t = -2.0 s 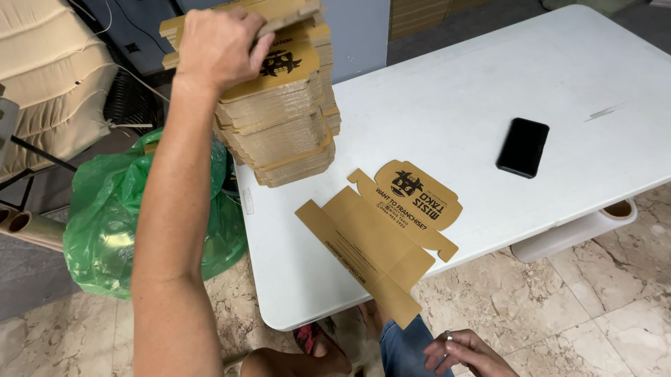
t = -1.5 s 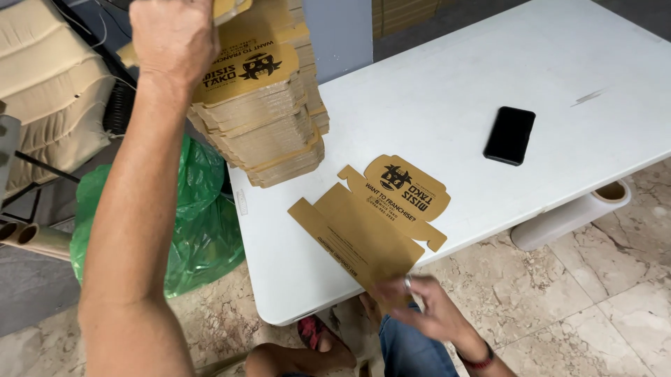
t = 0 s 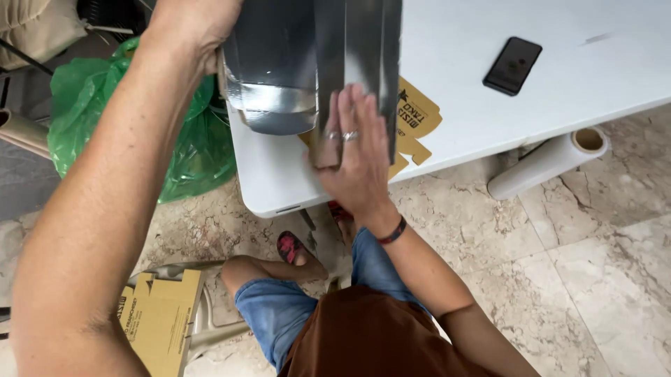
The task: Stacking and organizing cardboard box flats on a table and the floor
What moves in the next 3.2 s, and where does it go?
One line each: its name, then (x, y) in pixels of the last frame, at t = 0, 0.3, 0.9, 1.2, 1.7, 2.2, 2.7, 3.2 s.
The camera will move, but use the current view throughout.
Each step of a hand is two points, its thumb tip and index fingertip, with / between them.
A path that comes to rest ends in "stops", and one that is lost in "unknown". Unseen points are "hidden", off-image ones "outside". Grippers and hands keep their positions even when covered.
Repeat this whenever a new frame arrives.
bundle of brown printed box flats: (312, 68) (354, 78) (359, 160) (367, 149) (359, 157) (384, 181) (364, 95) (374, 91)
brown printed box flat: (407, 126) (407, 126) (407, 126) (407, 126) (407, 126) (389, 149) (354, 42) hidden
right hand: (305, 158)/(347, 95) (395, 113)/(402, 79) (404, 170)/(397, 165) (398, 154)/(391, 162) (404, 193)/(395, 196) (419, 197)/(425, 197) (393, 139)/(399, 114) (411, 128)/(421, 116)

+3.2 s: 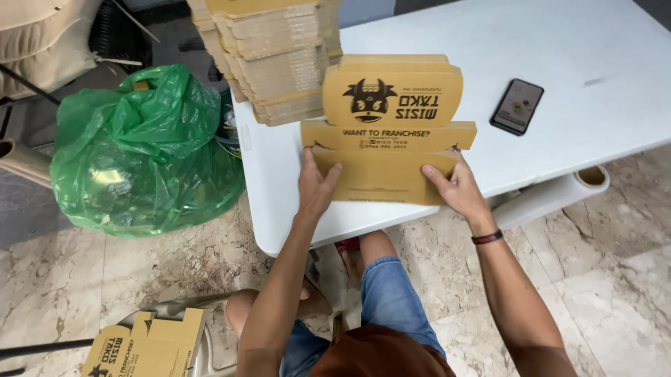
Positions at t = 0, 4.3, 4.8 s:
left hand: (347, 161)/(316, 139) outside outside
right hand: (422, 170)/(432, 158) outside outside

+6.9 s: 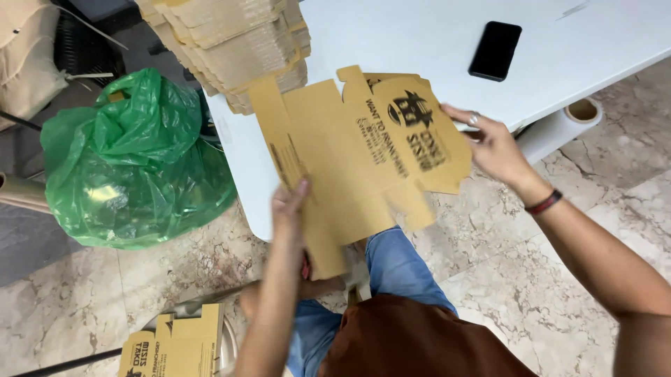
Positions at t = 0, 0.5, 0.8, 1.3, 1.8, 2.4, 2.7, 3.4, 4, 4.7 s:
bundle of brown printed box flats: hidden hidden hidden outside outside (339, 24) (427, 82) (383, 134) (385, 131) (398, 158)
brown printed box flat: (356, 157) (382, 139) (383, 140) (383, 140) (383, 140) (383, 140) (383, 140) hidden hidden hidden
left hand: (308, 179)/(303, 175) (397, 215)/(397, 229) (246, 27)/(247, 16) (233, 6)/outside outside outside (335, 47)/(297, 2) (323, 162)/(315, 147) (326, 184)/(333, 144) (342, 161)/(340, 156)
right hand: (454, 137)/(442, 115) (405, 79)/(409, 67) (433, 80)/(436, 78) (478, 63)/(459, 80) (457, 64)/(455, 53) (317, 108)/(343, 57) (487, 95)/(495, 53) (435, 128)/(459, 135) (434, 197)/(429, 153) (451, 175)/(453, 178)

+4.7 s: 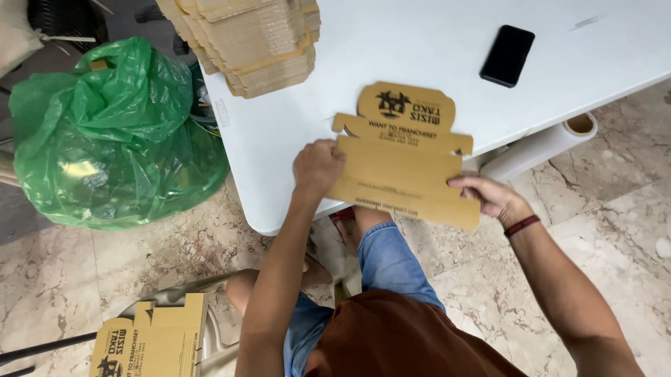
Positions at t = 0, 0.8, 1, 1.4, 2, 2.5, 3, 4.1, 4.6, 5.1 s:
bundle of brown printed box flats: (401, 157) (361, 100) (351, 99) (359, 99) (362, 116) (364, 133) (262, 237) (283, 343) (285, 349) outside
left hand: (343, 157)/(341, 151) (300, 143)/(283, 103) (298, 147)/(288, 133) (321, 148)/(297, 128) (316, 153)/(301, 140) (313, 164)/(304, 142) (185, 355)/(208, 285) (243, 361)/(243, 348) (203, 354)/(185, 354) (230, 345)/outside
right hand: (452, 178)/(453, 182) (389, 140)/(398, 126) (381, 144)/(387, 116) (398, 115)/(407, 115) (357, 69)/(334, 6) (339, 141)/(368, 104) (296, 188)/(275, 160) (229, 307)/(270, 296) (254, 309)/(286, 286) (259, 367)/(282, 323)

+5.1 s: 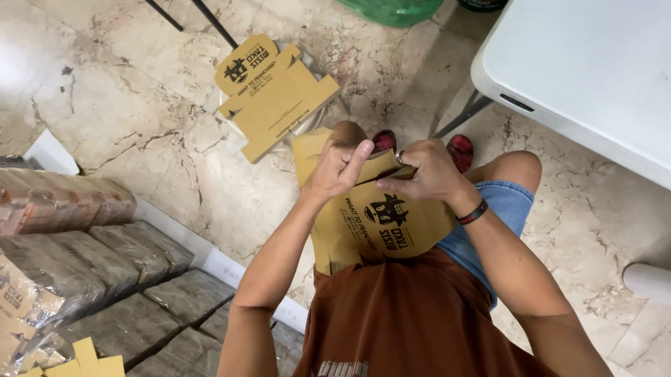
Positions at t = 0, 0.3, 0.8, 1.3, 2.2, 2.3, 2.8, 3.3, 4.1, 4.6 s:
bundle of brown printed box flats: (372, 207) (359, 207) (363, 204) (364, 210) (356, 212) (350, 209) (368, 213) (358, 216) (348, 215) (352, 204)
left hand: (368, 145)/(348, 178) (357, 135)/(338, 169) (354, 128)/(341, 158) (351, 136)/(334, 169) (300, 153)/(307, 182) (309, 153)/(315, 178) (326, 138)/(311, 180) (316, 137)/(338, 147) (304, 146)/(302, 185) (328, 140)/(325, 178)
right hand: (373, 183)/(421, 176) (363, 174)/(406, 174) outside unknown

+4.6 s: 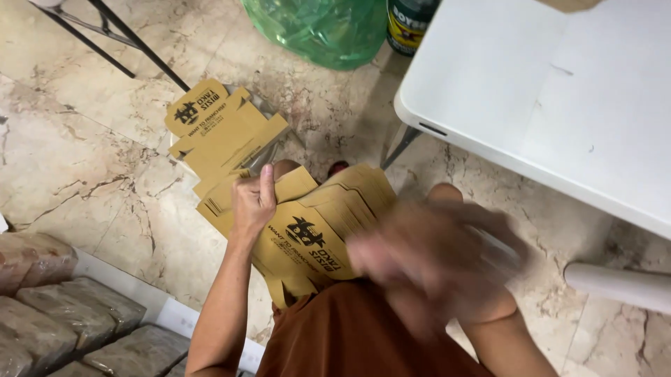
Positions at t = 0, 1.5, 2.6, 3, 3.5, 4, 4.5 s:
bundle of brown printed box flats: (299, 230) (309, 233) (319, 253) (318, 251) (320, 247) (321, 244) (318, 241)
left hand: (271, 171)/(271, 207) (274, 170)/(265, 207) (224, 204)/(238, 233) (225, 203)/(240, 233) (228, 201)/(242, 231) stops
right hand: (356, 225)/(362, 210) (411, 187)/(401, 155) (360, 243)/(353, 239) (361, 228)/(360, 231) (363, 219)/(368, 222) (360, 240)/(347, 215) (359, 235)/(346, 211)

